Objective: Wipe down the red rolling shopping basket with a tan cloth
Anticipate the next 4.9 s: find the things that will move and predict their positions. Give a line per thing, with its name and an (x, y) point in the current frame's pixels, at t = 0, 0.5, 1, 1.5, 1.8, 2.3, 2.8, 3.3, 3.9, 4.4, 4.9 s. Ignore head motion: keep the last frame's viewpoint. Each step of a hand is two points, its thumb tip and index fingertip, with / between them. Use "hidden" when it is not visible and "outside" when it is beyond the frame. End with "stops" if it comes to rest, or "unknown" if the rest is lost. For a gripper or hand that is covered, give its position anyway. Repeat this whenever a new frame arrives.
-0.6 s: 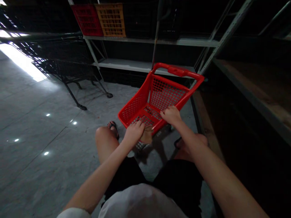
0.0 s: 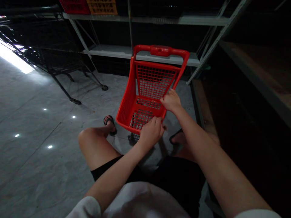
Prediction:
red rolling shopping basket: (148, 97) (149, 97) (157, 97) (156, 101) (154, 101) (152, 106) (155, 107) (159, 110) (159, 109) (159, 107) (162, 105)
tan cloth: (162, 128) (154, 143) (160, 139) (171, 85) (170, 99) (181, 84) (178, 100) (173, 114) (175, 125) (179, 128) (179, 116)
left hand: (161, 125)/(160, 120) (168, 118)/(167, 110) (165, 130)/(169, 126) (167, 80)/(168, 74) (172, 99)/(174, 95) (181, 86)/(181, 78) (179, 103)/(183, 96) (180, 114)/(182, 111) (181, 129)/(184, 126) (181, 134)/(188, 125) (182, 116)/(179, 110)
right hand: (161, 97)/(164, 100) (168, 94)/(158, 97) (174, 99)/(163, 104) (170, 107)/(173, 93) (167, 104)/(179, 89) (171, 103)/(186, 89) (180, 98)/(185, 83) (183, 97)/(184, 83) (184, 96)/(184, 83) (182, 95)/(184, 83) (184, 112)/(177, 104)

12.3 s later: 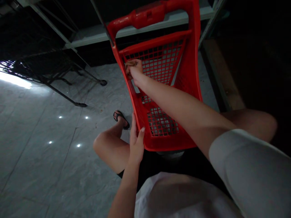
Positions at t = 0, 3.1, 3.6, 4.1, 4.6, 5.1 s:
tan cloth: hidden hidden hidden hidden (134, 117) (143, 101)
left hand: (143, 126)/(134, 113) (136, 94)/(132, 78) (134, 97)/(133, 82) (138, 89)/(138, 82) (131, 118)/(129, 102) (140, 101)/(140, 84)

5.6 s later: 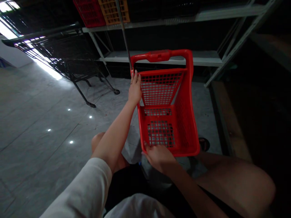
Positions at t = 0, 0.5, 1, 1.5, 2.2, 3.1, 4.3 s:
red rolling shopping basket: (165, 106) (160, 100) (164, 105) (163, 97) (165, 100) hidden (159, 92)
left hand: (138, 88)/(141, 74) (147, 122)/(154, 112) (139, 84)/(141, 73) (147, 104)/(152, 94) (144, 91)/(147, 83) (159, 124)/(167, 112) (167, 117)/(168, 106)
right hand: (143, 153)/(144, 145) (147, 136)/(151, 136) (146, 149)/(152, 153) (148, 133)/(156, 135) (148, 141)/(155, 144) unknown

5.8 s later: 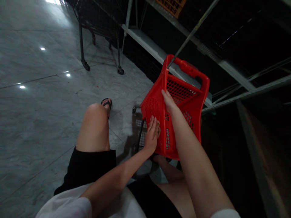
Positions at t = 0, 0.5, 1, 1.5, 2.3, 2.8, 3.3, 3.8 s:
red rolling shopping basket: hidden (172, 108) (173, 108) (172, 109) (171, 108) (165, 107) (164, 103) (167, 106)
tan cloth: (157, 130) (157, 130) (156, 131) (152, 127) (147, 121) (143, 111) (145, 124) (147, 138)
left hand: (158, 129)/(157, 118) (160, 83)/(161, 73) (156, 128)/(157, 118) (158, 103)/(160, 93) (147, 125)/(148, 115) (145, 108)/(141, 100) (145, 86)/(145, 79) (145, 141)/(146, 128)

